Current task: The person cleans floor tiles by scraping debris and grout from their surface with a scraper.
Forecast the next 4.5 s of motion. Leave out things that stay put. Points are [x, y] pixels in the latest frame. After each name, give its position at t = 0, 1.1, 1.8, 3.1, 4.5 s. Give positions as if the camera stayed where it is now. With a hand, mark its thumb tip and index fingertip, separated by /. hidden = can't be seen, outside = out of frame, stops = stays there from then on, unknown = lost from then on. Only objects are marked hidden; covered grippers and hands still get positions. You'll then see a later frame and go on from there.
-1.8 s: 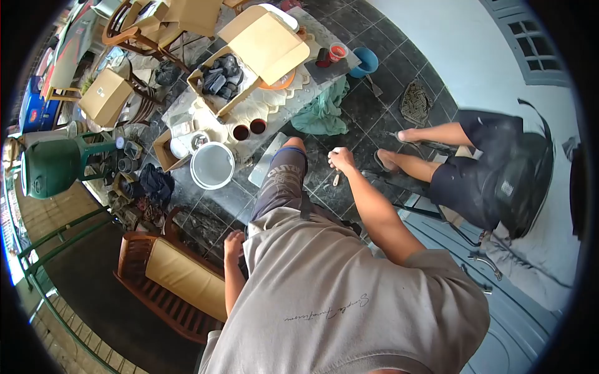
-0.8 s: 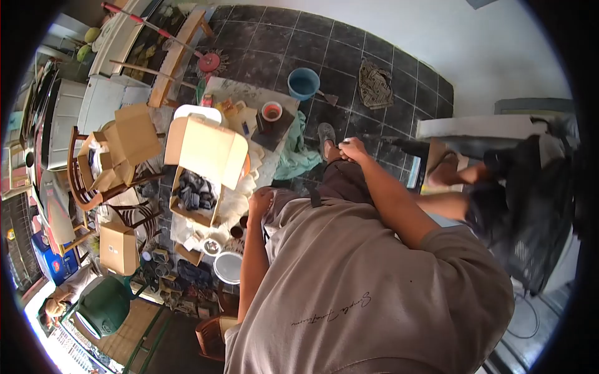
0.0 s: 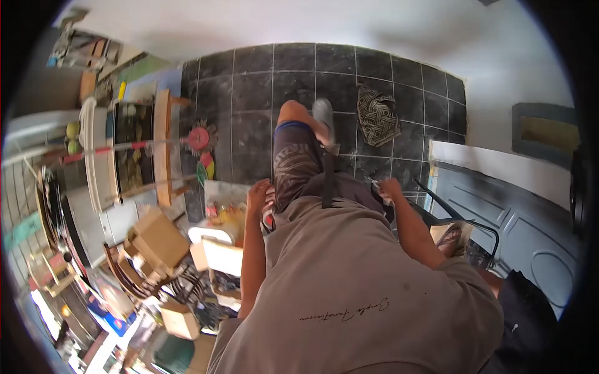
brown patterned cloth mat: [377, 116] [377, 116] [377, 116] [274, 114] [270, 109]
left hand: [268, 183]/[269, 179] [338, 35]/[338, 37] [412, 107]/[410, 107] [265, 89]/[270, 90] [263, 108]/[273, 111]
right hand: [379, 184]/[379, 187] [285, 138]/[282, 136] [253, 94]/[255, 94] [257, 119]/[260, 124] [270, 116]/[275, 124]

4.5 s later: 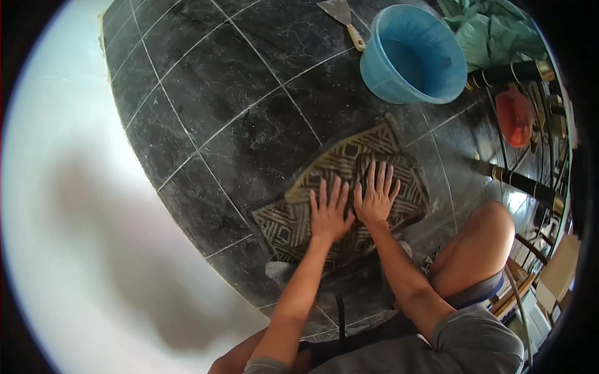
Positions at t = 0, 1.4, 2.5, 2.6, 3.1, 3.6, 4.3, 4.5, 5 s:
brown patterned cloth mat: [342, 192] [291, 112] [230, 51] [159, 4] hidden hidden hidden hidden hidden
metal scraper with wooden handle: [343, 18] outside [296, 49] stops
left hand: [349, 209]/[343, 181] [292, 121]/[275, 96] [172, 23]/[185, 16] outside unknown
right hand: [358, 182]/[372, 160] outside outside/[216, 6] outside unknown

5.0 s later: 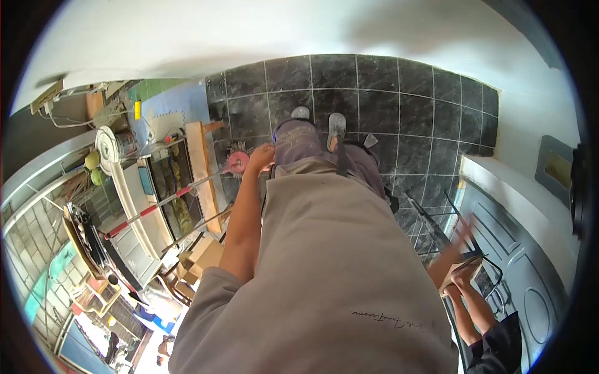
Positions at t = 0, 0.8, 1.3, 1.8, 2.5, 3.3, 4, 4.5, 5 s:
metal scraper with wooden handle: [371, 141] [371, 141] [371, 141] [371, 141] [370, 144] [335, 122] [336, 120] [335, 121] [344, 120]
left hand: [274, 149]/[274, 148] [195, 107]/[197, 105] [222, 129]/[224, 128] [253, 128]/[253, 129] [363, 96]/[364, 95] [384, 100]/[385, 98] [379, 87]/[380, 85] [378, 90]/[380, 88] unknown
right hand: [425, 201]/[415, 203] [305, 183]/[303, 183] [317, 218]/[315, 219] [319, 218]/[315, 218] [359, 147]/[367, 149] [332, 132]/[337, 126] [332, 128]/[333, 127] [329, 127]/[329, 127] unknown

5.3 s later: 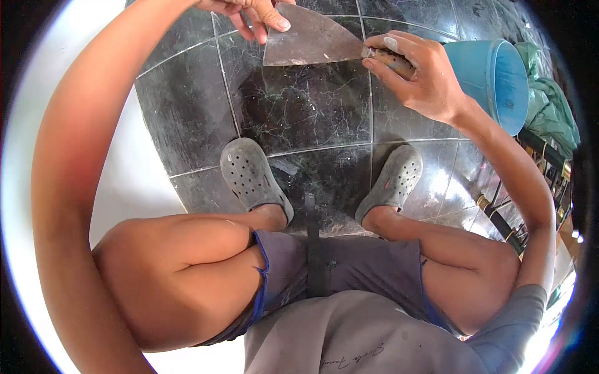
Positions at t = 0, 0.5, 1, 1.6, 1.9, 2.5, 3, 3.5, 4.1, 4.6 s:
metal scraper with wooden handle: [326, 42] [338, 35] outside outside outside outside hidden outside [305, 109] [297, 107]
left hand: [284, 30]/[283, 33] [308, 22]/[306, 22] unknown

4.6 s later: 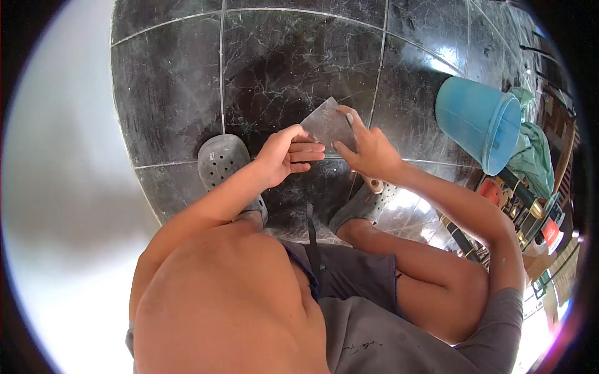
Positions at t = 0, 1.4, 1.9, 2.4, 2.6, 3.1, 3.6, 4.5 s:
metal scraper with wooden handle: [330, 128] [329, 138] [328, 136] [328, 136] [330, 138] [329, 131] [329, 99] [342, 134]
left hand: [306, 128]/[315, 140] [311, 128]/[314, 148] [310, 124]/[314, 146] [311, 127]/[314, 148] [312, 130]/[315, 151] [311, 123]/[313, 142] [312, 88]/[314, 106] [324, 121]/[327, 141]
right hand: [342, 145]/[345, 109] [330, 126]/[332, 134] [329, 124]/[330, 131] [330, 125]/[332, 133] [331, 127]/[332, 135] [330, 118]/[329, 127] [329, 84]/[328, 94] [342, 121]/[343, 126]

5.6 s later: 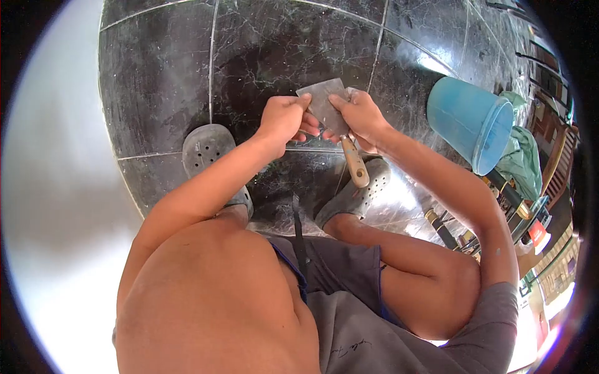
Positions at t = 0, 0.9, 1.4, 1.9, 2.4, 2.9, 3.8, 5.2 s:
metal scraper with wooden handle: [328, 110] [330, 125] [323, 111] [321, 101] [354, 59] [441, 84] [418, 132] [417, 127]
left hand: [307, 96]/[312, 114] [311, 110]/[313, 129] [300, 96]/[306, 113] [295, 85]/[301, 101] [291, 51]/[286, 57] [292, 37]/[297, 29] [490, 180]/[493, 130] [472, 260]/[436, 109]
right hand: [330, 97]/[325, 104] [332, 111]/[328, 119] [326, 98]/[321, 106] [321, 87]/[318, 94] [358, 73]/[357, 80] [445, 97]/[441, 91] [421, 133]/[412, 136] [421, 127]/[414, 130]

